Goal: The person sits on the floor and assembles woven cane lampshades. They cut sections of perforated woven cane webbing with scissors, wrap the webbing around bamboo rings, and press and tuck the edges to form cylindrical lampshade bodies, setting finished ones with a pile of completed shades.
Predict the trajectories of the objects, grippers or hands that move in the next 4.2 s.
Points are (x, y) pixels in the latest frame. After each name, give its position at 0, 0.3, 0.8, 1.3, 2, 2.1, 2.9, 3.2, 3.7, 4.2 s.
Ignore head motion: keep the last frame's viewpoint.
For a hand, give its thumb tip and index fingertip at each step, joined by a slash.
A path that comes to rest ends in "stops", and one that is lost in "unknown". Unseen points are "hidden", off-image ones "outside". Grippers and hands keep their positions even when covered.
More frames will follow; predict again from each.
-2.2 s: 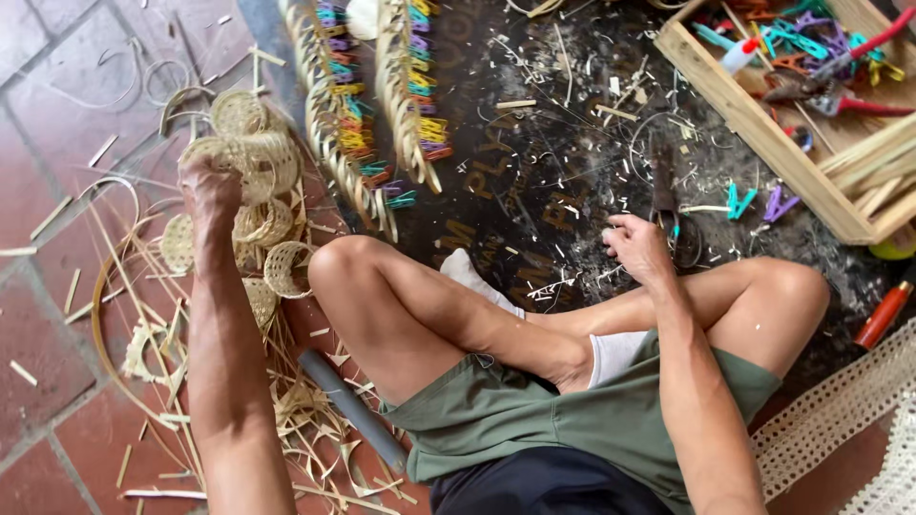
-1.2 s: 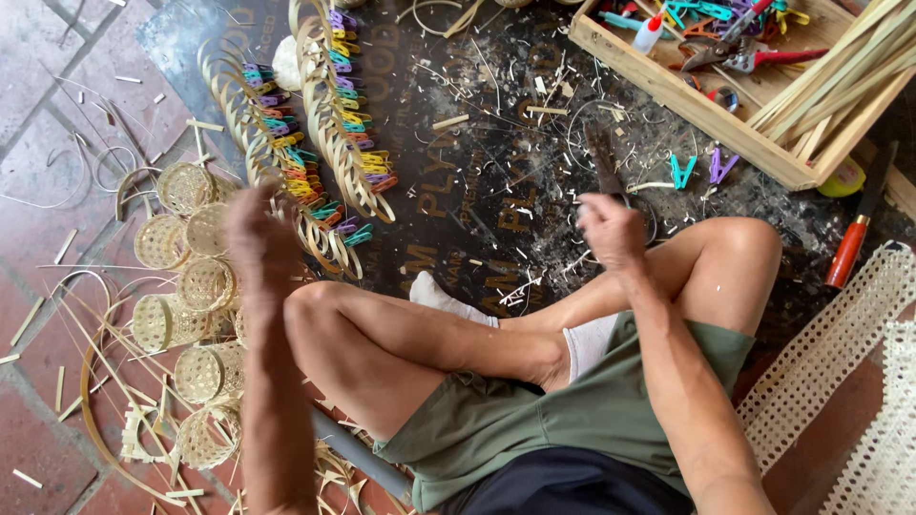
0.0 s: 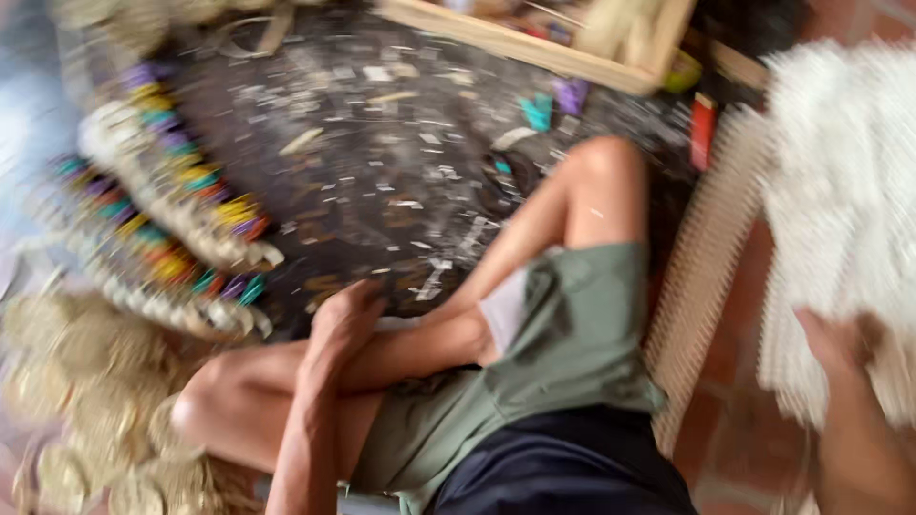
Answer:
perforated cane webbing strip: hidden (910, 333) (802, 306) (762, 223) (343, 277) (327, 301) (312, 391) (312, 398) (270, 394) (296, 364)
large dark metal scissors: (498, 164) (498, 164) (498, 164) (498, 164) (498, 164) (498, 164) (467, 142) (473, 143) (420, 223) (421, 284)
left hand: (382, 301)/(379, 287) (385, 320)/(379, 301) (390, 318)/(384, 304) (416, 276)/(425, 267) (315, 233)/(325, 215) (323, 239)/(332, 224) (317, 301)/(328, 306) (322, 313)/(330, 309) (280, 321)/(298, 311) (328, 288)/(340, 287)
right hand: (786, 295)/(878, 299) (890, 350)/(913, 347) (806, 300)/(848, 297) (772, 229)/(770, 223) (431, 151)/(401, 167) (441, 141)/(399, 164) (485, 185)/(484, 138) (474, 168)/(482, 132) (448, 270)/(426, 243) (447, 324)/(403, 293)

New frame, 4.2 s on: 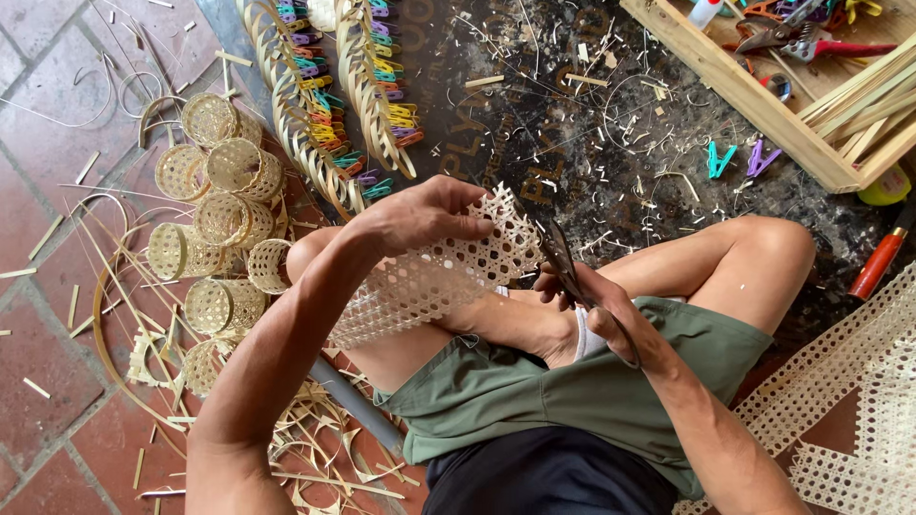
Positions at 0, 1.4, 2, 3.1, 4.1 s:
perforated cane webbing strip: (429, 279) (429, 266) (440, 279) (452, 285) (457, 277)
large dark metal scissors: (564, 269) (567, 282) (562, 276) (566, 255) (571, 231)
left hand: (493, 229)/(497, 233) (494, 216)/(500, 218) (503, 230)/(496, 234) (517, 245)/(530, 232) (530, 235)/(544, 214)
right hand: (597, 319)/(543, 268) (597, 323)/(545, 277) (587, 318)/(543, 276) (559, 289)/(563, 283) (569, 267)/(568, 264)

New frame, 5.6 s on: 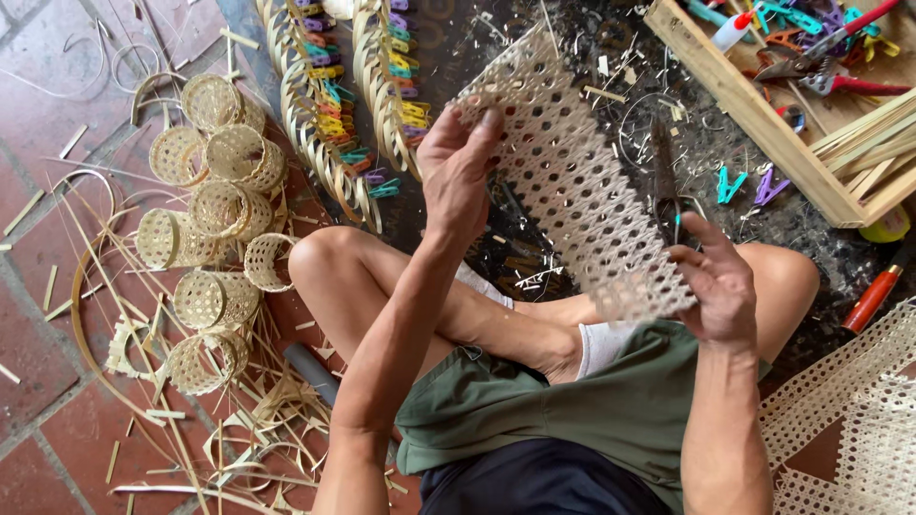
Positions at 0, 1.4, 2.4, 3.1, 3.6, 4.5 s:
perforated cane webbing strip: (570, 179) (625, 345) (548, 297) (570, 279) (566, 299) (571, 355)
left hand: (489, 115)/(491, 97) (576, 351)/(603, 343) (544, 293)/(551, 251) (560, 321)/(571, 235) (563, 321)/(568, 263) (538, 388)/(574, 301)
right hand: (691, 271)/(686, 237) (657, 359)/(649, 344) (573, 308)/(566, 299) (570, 271)/(565, 262) (572, 287)/(563, 293) (582, 330)/(575, 315)

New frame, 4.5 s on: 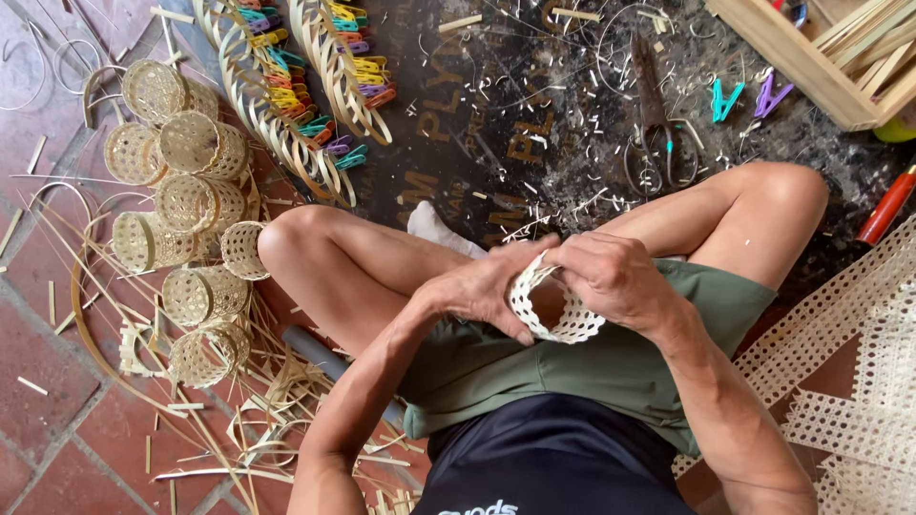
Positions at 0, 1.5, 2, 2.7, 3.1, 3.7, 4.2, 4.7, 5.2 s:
perforated cane webbing strip: (555, 300) (554, 252) (551, 265) (564, 235) (556, 243) (577, 209) (539, 157) (521, 136) (510, 133)
left hand: (526, 338)/(555, 244) (529, 245)/(537, 244) (524, 256)/(540, 249) (503, 264)/(512, 162) (527, 290)/(555, 192) (564, 255)/(573, 180) (522, 132)/(518, 133) (508, 120)/(508, 120) (495, 114)/(493, 114)
right hand: (563, 273)/(553, 258) (571, 245)/(567, 222) (565, 259)/(558, 246) (590, 203)/(582, 195) (559, 207)/(557, 203) (579, 176)/(579, 168) (537, 127)/(535, 117) unknown

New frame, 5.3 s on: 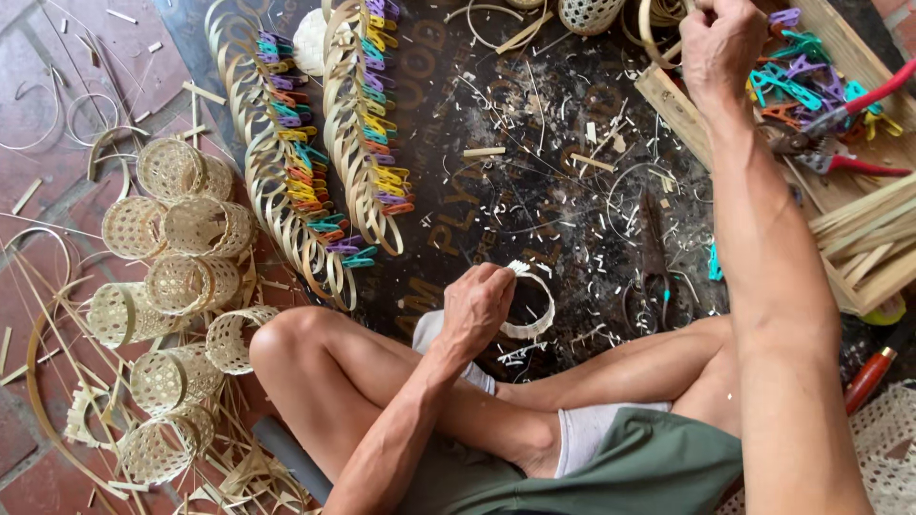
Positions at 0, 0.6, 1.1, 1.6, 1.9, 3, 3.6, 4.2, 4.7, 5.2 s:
perforated cane webbing strip: (524, 302) (522, 331) (530, 346) (530, 347) (528, 343) (539, 349) (544, 358) stops
thin bamboo ring: (668, 27) (608, 262) (574, 368) (602, 368) (597, 372) (541, 356) (547, 355) (554, 380) (545, 363) (547, 360)
left hand: (512, 279)/(509, 277) (513, 305)/(510, 305) (522, 319)/(518, 318) (522, 316)/(519, 314) (521, 315)/(518, 313) (531, 326)/(529, 315) (536, 330)/(532, 320) (538, 331)/(536, 323) (544, 328)/(539, 316) (542, 325)/(542, 322)
right hand: (700, 6)/(693, 2) (629, 240)/(627, 223) (616, 340)/(612, 334) (642, 345)/(644, 329) (635, 345)/(638, 329) (552, 403)/(542, 388) (564, 337)/(566, 322) (575, 350)/(574, 340) (565, 343)/(562, 335) (570, 339)/(569, 331)

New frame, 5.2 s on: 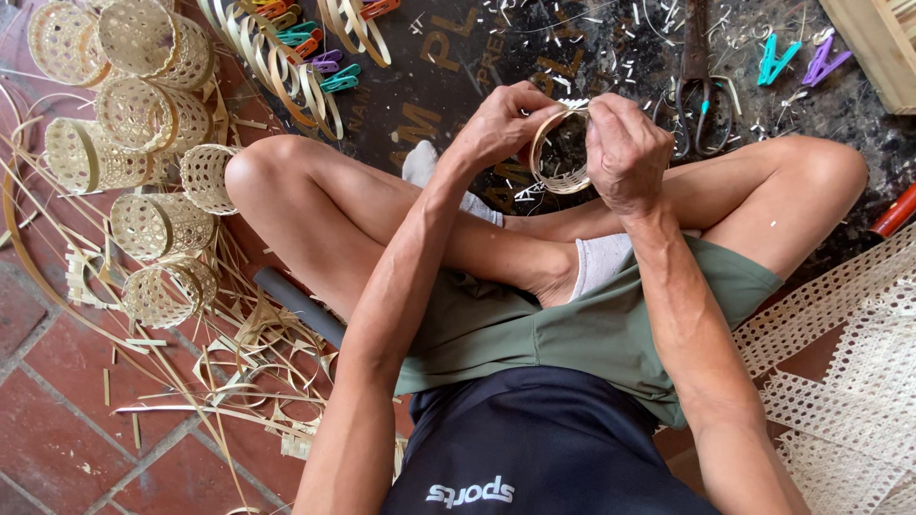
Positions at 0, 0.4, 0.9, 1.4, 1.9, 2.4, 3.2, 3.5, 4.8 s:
perforated cane webbing strip: (564, 149) (562, 151) (561, 145) (567, 142) (559, 122) (555, 122) (558, 129) (558, 126) (501, 68)
thin bamboo ring: (567, 149) (564, 148) (562, 137) (567, 139) (560, 117) (556, 119) (558, 128) (558, 124) (499, 77)
left hand: (562, 109)/(560, 114) (565, 127)/(559, 117) (572, 108)/(582, 101) (571, 89)/(583, 101) (557, 63)/(579, 75) (556, 57)/(579, 77) (534, 55)/(561, 63) (532, 68)/(550, 70) (537, 98)/(528, 98)
right hand: (595, 118)/(594, 104) (596, 117)/(594, 106) (592, 115)/(593, 106) (599, 107)/(603, 102) (583, 82)/(591, 73) (579, 78)/(582, 77) (594, 82)/(588, 86) (596, 88)/(599, 79) (613, 91)/(620, 73)

